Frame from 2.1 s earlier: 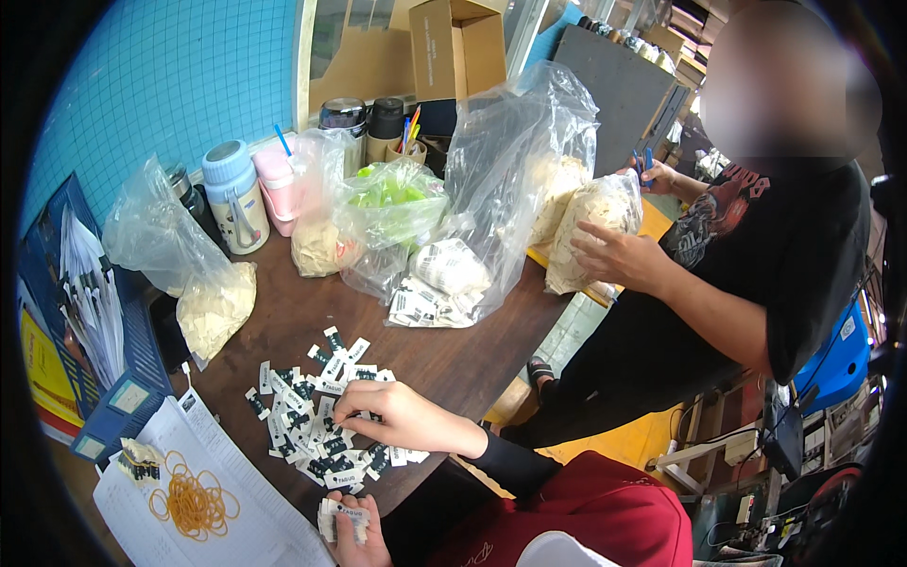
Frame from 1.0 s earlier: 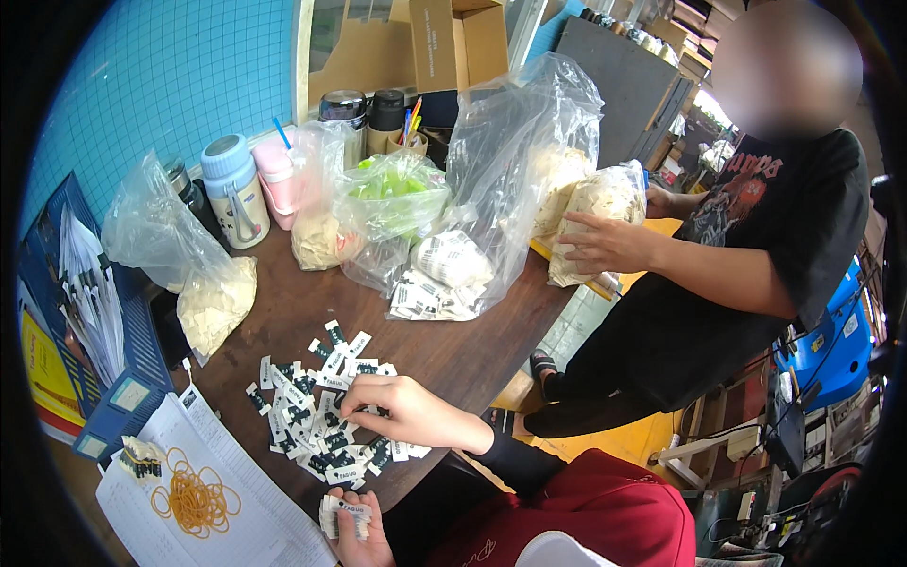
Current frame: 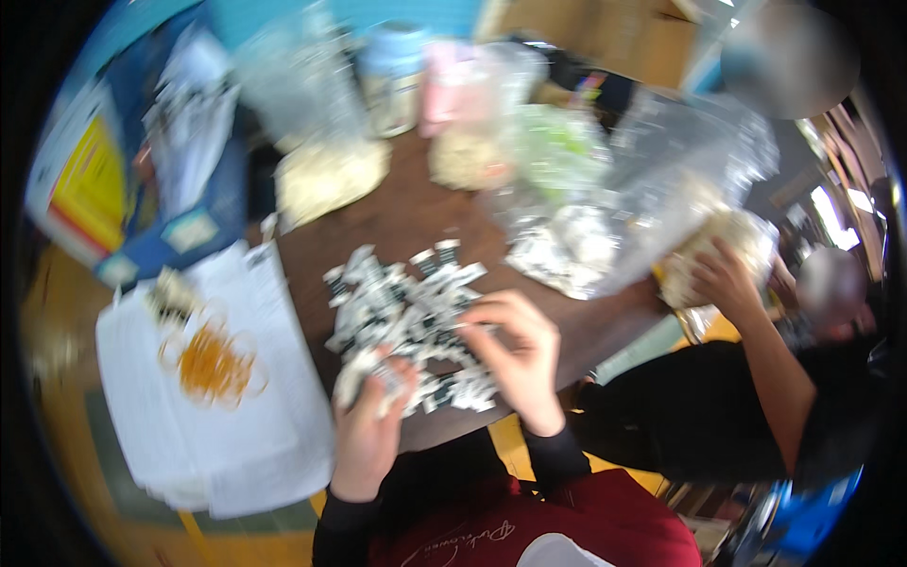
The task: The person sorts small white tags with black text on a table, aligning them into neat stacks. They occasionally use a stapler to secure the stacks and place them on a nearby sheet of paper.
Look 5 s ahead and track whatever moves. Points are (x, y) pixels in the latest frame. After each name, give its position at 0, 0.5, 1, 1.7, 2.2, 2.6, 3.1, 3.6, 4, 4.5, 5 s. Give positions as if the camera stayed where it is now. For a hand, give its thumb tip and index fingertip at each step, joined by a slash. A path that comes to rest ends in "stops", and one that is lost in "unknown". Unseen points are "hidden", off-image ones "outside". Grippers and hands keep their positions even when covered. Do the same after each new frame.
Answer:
stack of white tags with black text: (366, 377) (388, 377) (386, 375) (394, 380) (394, 381) (391, 378) (386, 377) stops
single white tag: hidden (426, 364) (431, 342) hidden hidden hidden hidden hidden hidden hidden hidden
single white tag: hidden hidden hidden hidden hidden (469, 303) (404, 344) hidden hidden hidden hidden
single white tag: hidden hidden hidden hidden hidden hidden hidden hidden (471, 301) (462, 299) (416, 356)
left hand: (369, 376)/(380, 350) (384, 374)/(405, 346) (395, 375)/(402, 344) (399, 376)/(416, 353) (411, 383)/(419, 352) (407, 383)/(417, 351) (407, 377)/(406, 348) (401, 378)/(406, 348) (401, 376)/(407, 348) (407, 374)/(410, 346) (403, 376)/(401, 345)
right hand: (466, 331)/(468, 322) (431, 384)/(422, 373) (439, 359)/(430, 338) (424, 416)/(380, 351) (442, 418)/(405, 354) (480, 319)/(486, 305) (424, 367)/(416, 352) (439, 381)/(430, 367) (475, 310)/(480, 295) (466, 308)/(471, 306) (428, 364)/(425, 351)

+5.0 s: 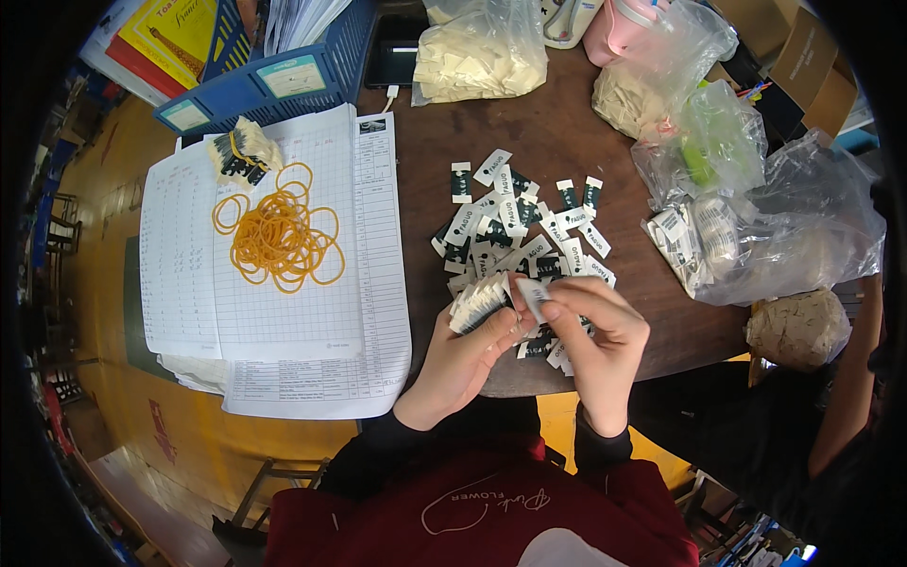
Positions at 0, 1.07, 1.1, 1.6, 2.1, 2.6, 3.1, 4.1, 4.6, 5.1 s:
stack of white tags with black text: (482, 302) (479, 310) (481, 306) (483, 306) (484, 306) (472, 309) (459, 324) (463, 330) (468, 325) (457, 421)
single white tag: hidden (598, 274) (598, 274) (594, 274) (510, 310) hidden hidden hidden hidden hidden
left hand: (505, 312)/(511, 274) (495, 313)/(514, 284) (494, 313)/(513, 284) (503, 316)/(518, 285) (500, 313)/(516, 283) (480, 308)/(494, 281) (470, 299)/(476, 261) (490, 295)/(501, 266) (473, 340)/(487, 303) (470, 442)/(495, 405)
right hand: (543, 310)/(546, 295) (587, 286)/(608, 262) (606, 278)/(626, 256) (603, 282)/(609, 271) (519, 328)/(519, 312) (521, 321)/(533, 268) (488, 361)/(463, 298) (478, 358)/(438, 298) (533, 350)/(527, 301) (505, 329)/(478, 292)

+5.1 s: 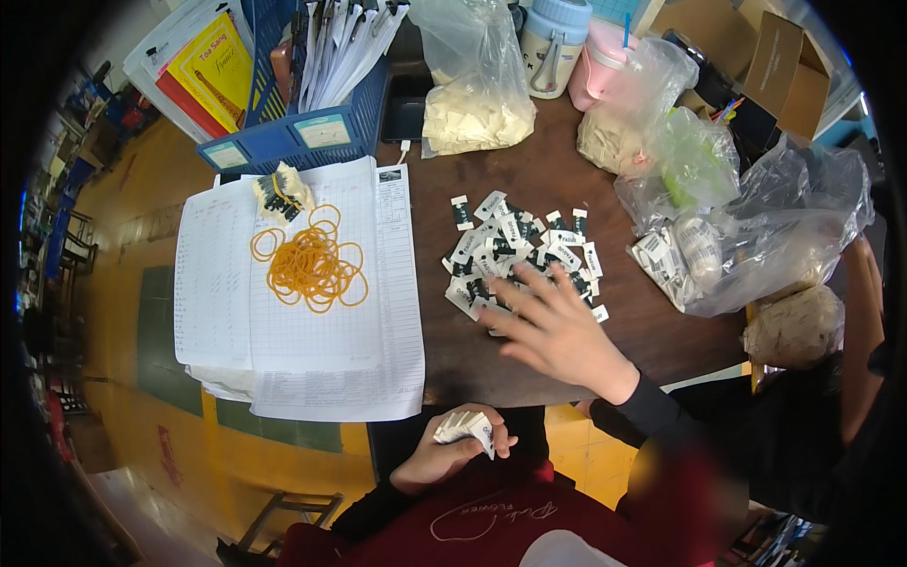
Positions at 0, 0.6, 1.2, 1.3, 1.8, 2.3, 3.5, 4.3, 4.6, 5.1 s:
stack of white tags with black text: (465, 430) (433, 308) (474, 319) (474, 314) (472, 287) (472, 281) (475, 285) (529, 230) (515, 213) (478, 212)
pile of loose white and black tags: (520, 258) (541, 213) stops
left hand: (477, 447)/(499, 416) (471, 355)/(472, 281) (478, 358)/(475, 254) (477, 351)/(476, 253) (463, 312)/(461, 270) (469, 306)/(465, 259) (465, 302)/(472, 265) (515, 252)/(522, 216) (516, 248)/(511, 186) (494, 231)/(497, 208)
right hand: (507, 349)/(482, 315) (504, 344)/(473, 261) (491, 344)/(464, 304) (491, 337)/(467, 299) (484, 310)/(476, 260) (475, 324)/(483, 243) (505, 290)/(498, 227) (524, 253)/(530, 219) (510, 227)/(522, 206) (494, 232)/(491, 199)

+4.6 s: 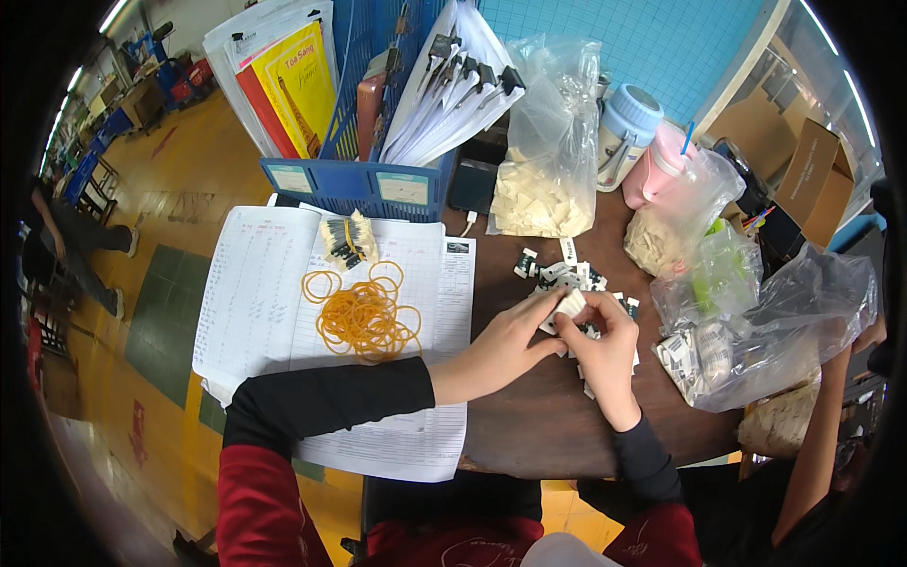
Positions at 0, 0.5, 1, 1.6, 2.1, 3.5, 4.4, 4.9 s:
stack of white tags with black text: (567, 305) (534, 299) (534, 306) (538, 308) (523, 300) (516, 296) (528, 277) (530, 276)
blue stapler: hidden hidden hidden hidden hidden hidden (513, 410) (545, 338)
left hand: (562, 337)/(571, 281) (545, 318)/(549, 296) (549, 327)/(550, 307) (553, 328)/(556, 307) (536, 323)/(546, 298) (534, 313)/(545, 293) (544, 291)/(548, 273) (549, 286)/(549, 270)
right hand: (559, 316)/(572, 298) (547, 321)/(549, 290) (558, 325)/(565, 301) (564, 325)/(573, 301) (548, 325)/(560, 295) (533, 397)/(505, 405) (514, 437)/(522, 376) (525, 367)/(542, 316)

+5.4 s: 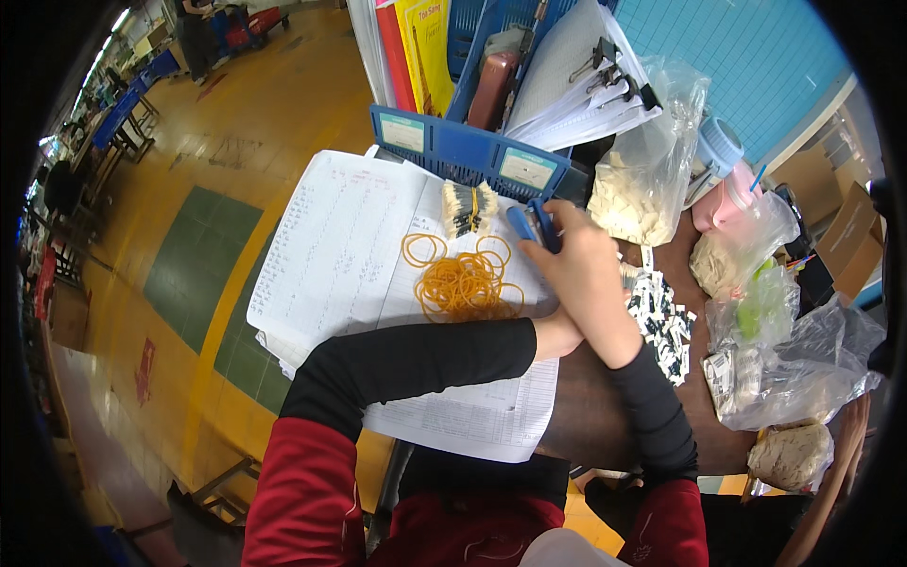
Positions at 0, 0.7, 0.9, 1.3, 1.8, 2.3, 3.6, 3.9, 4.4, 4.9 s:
stack of white tags with black text: (619, 280) (623, 289) (625, 300) (622, 305) (623, 309) (624, 310) (625, 312) (624, 313) (626, 318) (629, 323)
left hand: (625, 287)/(614, 293) (635, 305)/(643, 287) (634, 317)/(645, 300) (633, 324)/(642, 307) (635, 329)/(639, 314) (638, 331)/(640, 313) (636, 328)/(638, 317) (637, 329)/(636, 321) (638, 335)/(636, 325) (641, 341)/(636, 334)
right hand: (530, 242)/(548, 207) (662, 308)/(671, 291) (644, 323)/(657, 301) (646, 322)/(651, 306) (648, 323)/(652, 304) (643, 328)/(645, 311) stops

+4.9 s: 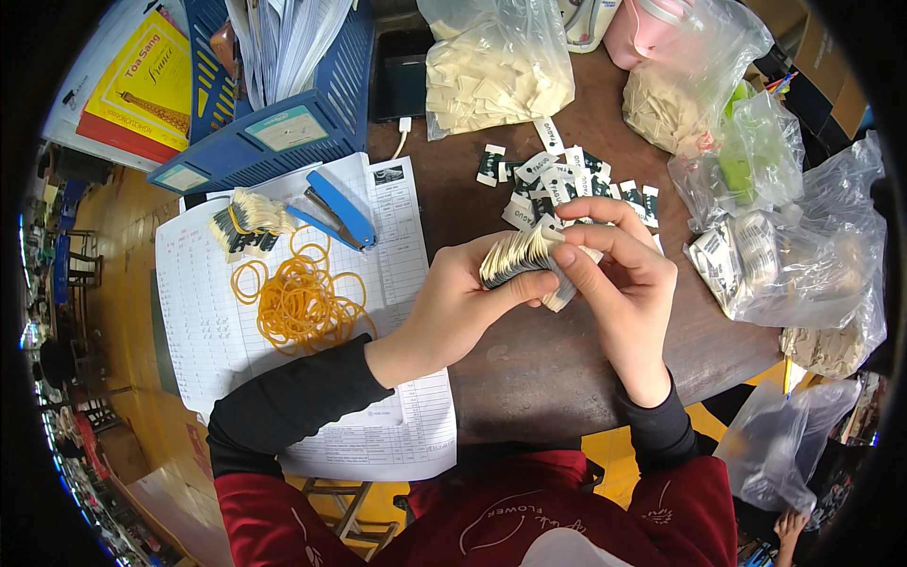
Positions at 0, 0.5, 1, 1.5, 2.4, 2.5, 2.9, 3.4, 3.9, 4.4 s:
left hand: (554, 282)/(552, 266) (554, 286)/(554, 263) (557, 287)/(553, 273) (556, 289)/(556, 269) (560, 298)/(556, 273) (560, 300)/(556, 274) (559, 294)/(556, 265) (559, 299)/(555, 270) stops

